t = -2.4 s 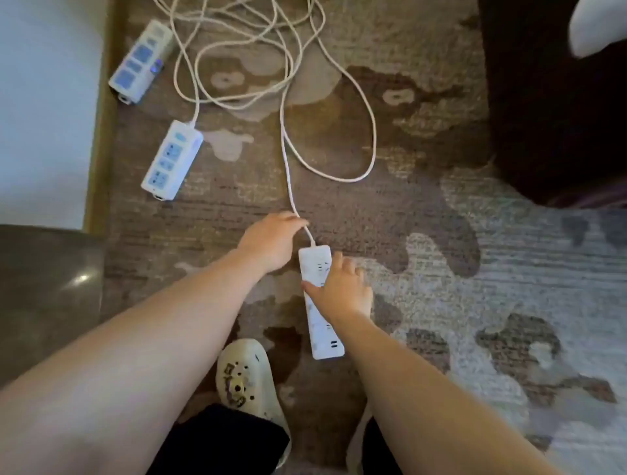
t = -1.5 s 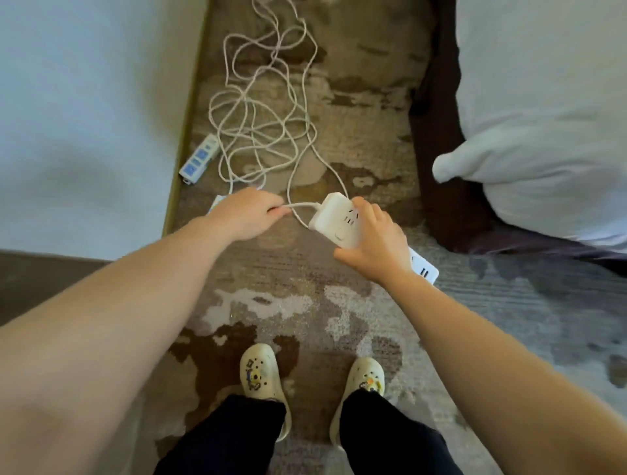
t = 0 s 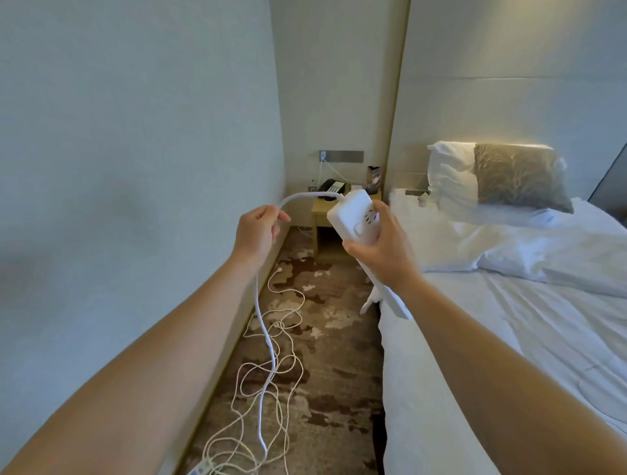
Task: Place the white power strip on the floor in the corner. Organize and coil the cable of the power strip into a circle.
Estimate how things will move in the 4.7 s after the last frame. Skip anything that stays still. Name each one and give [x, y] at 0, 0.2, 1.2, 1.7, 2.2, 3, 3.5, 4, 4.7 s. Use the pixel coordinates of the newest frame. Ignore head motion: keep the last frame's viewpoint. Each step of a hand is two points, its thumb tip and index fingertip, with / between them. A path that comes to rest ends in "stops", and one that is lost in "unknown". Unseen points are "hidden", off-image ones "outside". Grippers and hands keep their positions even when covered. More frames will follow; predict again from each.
white power strip: [370, 250] [372, 218] [337, 122] [309, 127] [294, 143] [291, 224] [289, 246] stops
white power strip cable: [261, 313] [284, 287] [288, 149] [268, 165] [267, 183] [278, 248] [279, 268] [279, 263] [280, 261]
left hand: [275, 207]/[289, 222] [295, 216]/[308, 232] [286, 110]/[290, 116] [266, 132]/[269, 139] [262, 164]/[265, 167] [277, 249]/[278, 252] [277, 268]/[278, 270] [278, 263]/[279, 265] [280, 260]/[280, 262]
right hand: [342, 240]/[367, 204] [349, 202]/[373, 177] [325, 117]/[329, 104] [300, 134]/[300, 122] [288, 158]/[279, 149] [293, 239]/[281, 236] [291, 256]/[280, 255] [284, 260]/[281, 256] [281, 260]/[282, 263]

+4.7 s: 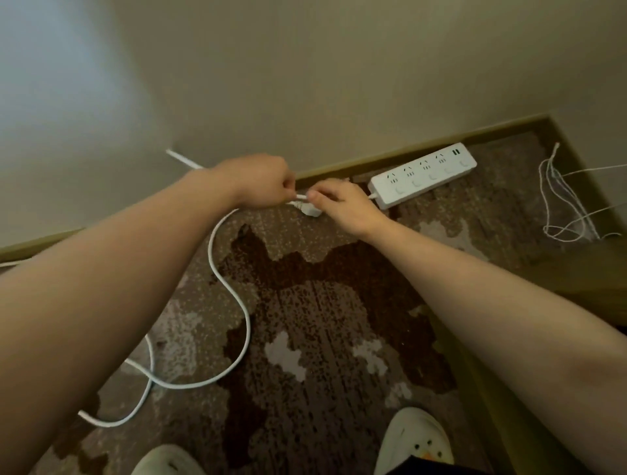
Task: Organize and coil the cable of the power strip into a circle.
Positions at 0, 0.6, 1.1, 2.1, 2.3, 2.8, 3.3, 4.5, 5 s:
white power strip cable: [301, 197] [263, 135] [268, 87] [348, 151] [336, 154] [396, 151] [320, 174] [422, 130] [344, 170]
left hand: [297, 192]/[286, 200] [234, 128]/[236, 147] [209, 146]/[219, 171] [313, 212]/[313, 225] [310, 225]/[310, 237] [249, 224]/[253, 241] [288, 147]/[285, 182] [217, 216]/[216, 232] [345, 190]/[325, 201]
right hand: [310, 195]/[307, 205] [298, 150]/[298, 171] [328, 124]/[317, 152] [356, 139]/[336, 143] [345, 148]/[328, 151] [404, 143]/[387, 138] [328, 164]/[324, 183] [432, 125]/[416, 142] [347, 155]/[342, 176]

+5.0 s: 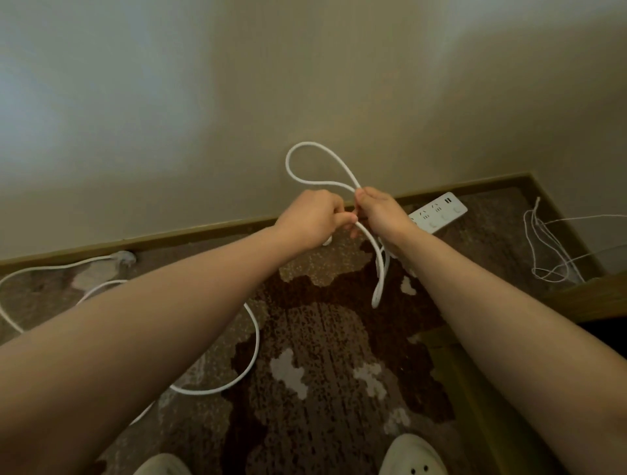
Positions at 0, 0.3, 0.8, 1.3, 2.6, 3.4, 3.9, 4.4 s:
white power strip cable: [355, 201] [346, 202] [366, 201] [395, 184] [379, 203] [393, 204] [409, 196] [408, 200]
left hand: [354, 215]/[338, 224] [343, 212]/[329, 222] [277, 164]/[279, 180] [245, 213]/[249, 224] [362, 235]/[368, 246] [356, 268]/[360, 278] [274, 257]/[278, 264] [291, 265]/[296, 266]
right hand: [357, 190]/[353, 207] [347, 194]/[344, 210] [360, 202]/[363, 220] [396, 179]/[400, 203] [379, 201]/[365, 222] [395, 186]/[385, 206] [413, 184]/[407, 207] [405, 192]/[406, 213]

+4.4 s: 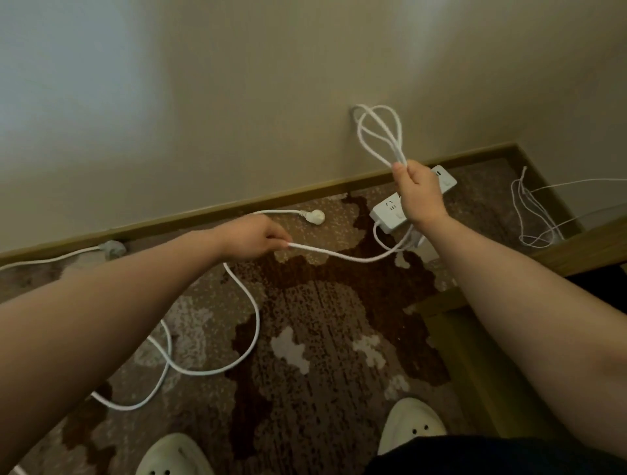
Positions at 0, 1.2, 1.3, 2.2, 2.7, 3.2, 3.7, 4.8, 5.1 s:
white power strip cable: [400, 171] [357, 194] [358, 193] [398, 178] [419, 175] [391, 184] [386, 187] [377, 177] [388, 171]
left hand: [287, 243]/[291, 245] [330, 178]/[310, 183] [319, 170]/[301, 176] [235, 188]/[233, 203] [247, 191]/[253, 208] [336, 194]/[345, 208] [353, 207]/[361, 210] [351, 234]/[351, 247] [313, 236]/[315, 249]
right hand: [397, 164]/[399, 185] [349, 180]/[340, 201] [350, 181]/[344, 203] [392, 168]/[390, 192] [417, 162]/[410, 183] [387, 175]/[384, 196] [379, 175]/[368, 197] [368, 165]/[364, 183] [380, 158]/[376, 176]

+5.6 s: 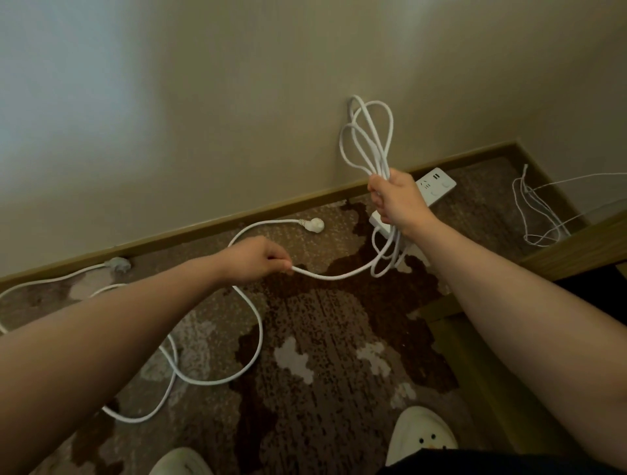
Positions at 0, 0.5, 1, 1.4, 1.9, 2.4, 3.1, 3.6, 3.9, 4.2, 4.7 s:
white power strip cable: [380, 181] [396, 185] [353, 207] [357, 203] [359, 203] [400, 187] [419, 171] [376, 193] [381, 190] [385, 182] [384, 183]
left hand: [291, 264]/[293, 273] [218, 259]/[222, 261] [339, 222]/[330, 226] [340, 199]/[322, 208] [295, 175]/[288, 190] [223, 189]/[226, 205] [227, 203]/[230, 212] [343, 203]/[347, 216] [364, 209]/[363, 229] [364, 238]/[362, 257] [323, 263]/[334, 267]
right hand: [373, 176]/[373, 186] [389, 176]/[390, 189] [342, 202]/[339, 216] [342, 196]/[338, 209] [336, 207]/[342, 218] [386, 172]/[395, 192] [409, 157]/[406, 180] [369, 179]/[359, 204] [366, 183]/[362, 202] [371, 173]/[367, 189] [373, 167]/[373, 184]

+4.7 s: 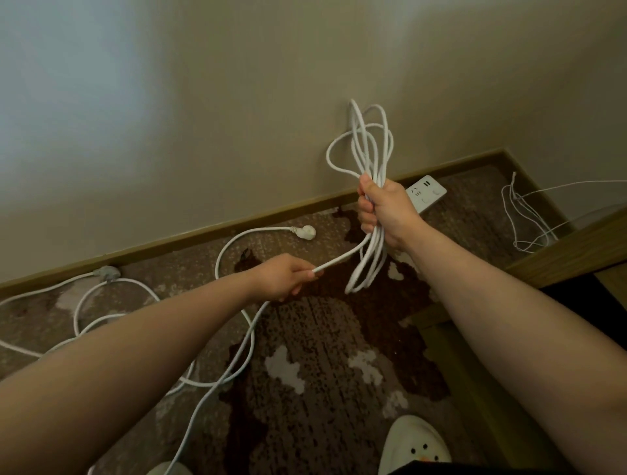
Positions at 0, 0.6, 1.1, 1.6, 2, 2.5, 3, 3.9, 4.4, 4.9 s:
white power strip cable: [372, 191] [362, 190] [375, 195] [345, 222] [342, 218] [329, 214] [353, 204] [383, 198] [403, 191] [367, 210]
left hand: [313, 271]/[324, 275] [287, 271]/[292, 276] [255, 272]/[258, 275] [328, 230]/[320, 237] [320, 208]/[309, 215] [294, 192]/[273, 195] [265, 189]/[268, 198] [256, 182]/[265, 196] [238, 193]/[242, 209] [304, 194]/[314, 205]
right hand: [362, 175]/[362, 192] [351, 188]/[354, 199] [364, 193]/[369, 203] [326, 205]/[329, 222] [323, 205]/[320, 220] [307, 224]/[318, 228] [334, 202]/[342, 214] [367, 187]/[368, 200] [389, 179]/[392, 194] [347, 192]/[347, 213]

